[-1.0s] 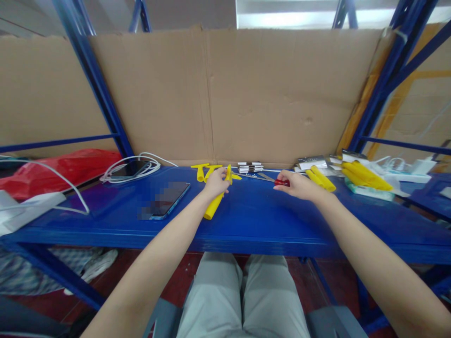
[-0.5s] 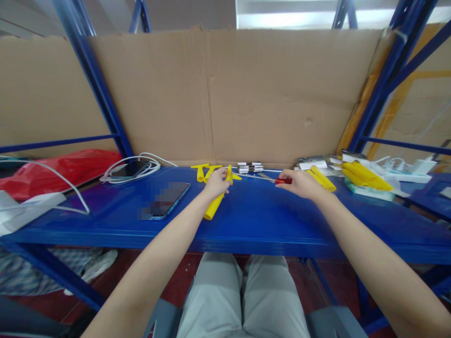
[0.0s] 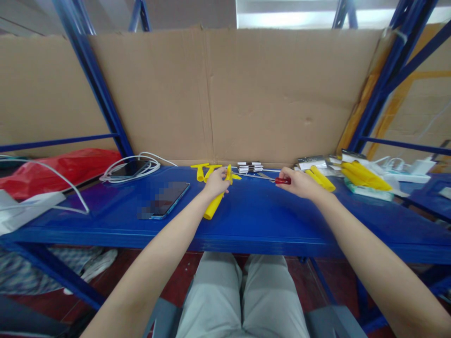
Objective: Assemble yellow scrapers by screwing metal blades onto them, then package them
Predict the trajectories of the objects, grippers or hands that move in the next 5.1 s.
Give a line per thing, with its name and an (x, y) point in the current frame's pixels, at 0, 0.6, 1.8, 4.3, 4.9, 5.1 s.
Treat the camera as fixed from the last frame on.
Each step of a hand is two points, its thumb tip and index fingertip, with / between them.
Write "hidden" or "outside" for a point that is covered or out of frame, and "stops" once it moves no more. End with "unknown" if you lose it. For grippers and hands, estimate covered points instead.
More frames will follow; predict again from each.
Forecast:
red-handled screwdriver: (273, 179) (274, 180) (273, 181) (277, 188) (286, 187) (287, 187)
yellow scraper: (216, 199) (216, 199) (217, 199) (217, 200) (226, 198) (227, 200)
left hand: (229, 183)/(230, 172) (229, 183)/(231, 174) (230, 184)/(231, 174) (229, 185)/(230, 174) (236, 191)/(235, 177) (235, 191)/(231, 177)
right hand: (278, 184)/(281, 182) (277, 185)/(279, 184) (275, 187)/(279, 190) (285, 189)/(283, 192) (298, 190)/(292, 191) (294, 191)/(290, 191)

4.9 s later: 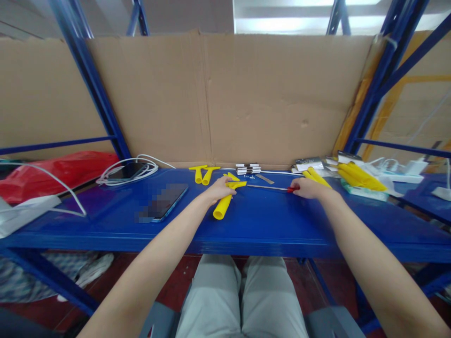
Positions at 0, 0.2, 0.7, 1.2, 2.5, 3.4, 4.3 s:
black and white packaging card: (247, 165) (247, 165) (247, 165) (247, 165) (248, 165) (261, 164) (254, 165)
left hand: (235, 193)/(233, 179) (233, 193)/(229, 179) (230, 186)/(228, 175) (228, 182)/(231, 177) (230, 183)/(233, 178) (228, 181)/(231, 177) (231, 185)/(229, 183)
right hand: (295, 191)/(290, 193) (292, 192)/(288, 192) (287, 190)/(286, 189) (260, 173)/(264, 168) (253, 168)/(256, 167) (267, 165)/(270, 163) (266, 163)/(267, 164)

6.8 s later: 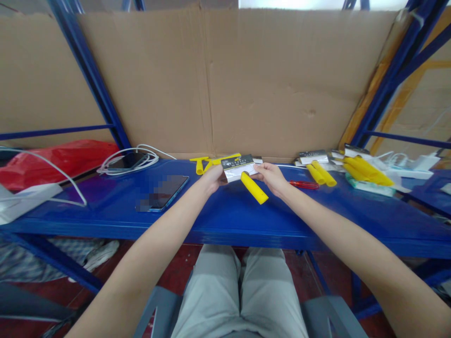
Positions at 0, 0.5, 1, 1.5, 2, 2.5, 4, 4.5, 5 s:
yellow scraper: (247, 181) (256, 182) (262, 191) (262, 187) (260, 186) (259, 187) (321, 172) stops
black and white packaging card: (238, 168) (241, 167) (242, 168) (242, 167) (238, 165) (237, 163) (311, 158) (308, 159) (308, 156)
left hand: (231, 163)/(234, 163) (231, 161)/(236, 163) (230, 164)/(234, 162) (234, 168)/(234, 162) (230, 168)/(230, 159) (228, 168)/(226, 158) (236, 167)/(233, 161) stops
right hand: (253, 166)/(257, 169) (255, 164)/(260, 167) (256, 164)/(262, 168) (256, 164)/(260, 164) (248, 183)/(244, 171) (249, 183)/(242, 166) (316, 164)/(312, 161) (309, 165)/(310, 162) (312, 165)/(313, 158)

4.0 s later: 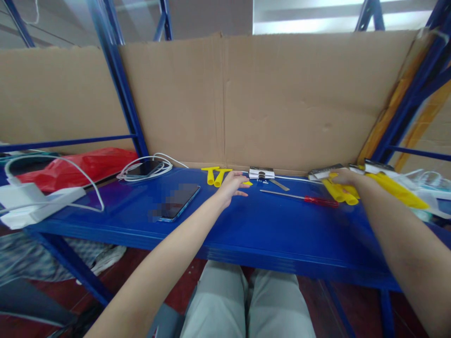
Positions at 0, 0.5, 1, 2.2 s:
left hand: (248, 179)/(245, 172) (251, 180)/(246, 173) (250, 179)/(246, 173) (239, 176)/(237, 171)
right hand: (332, 179)/(328, 175) (324, 179)/(326, 176) (328, 179)/(329, 172) (317, 179)/(315, 174)

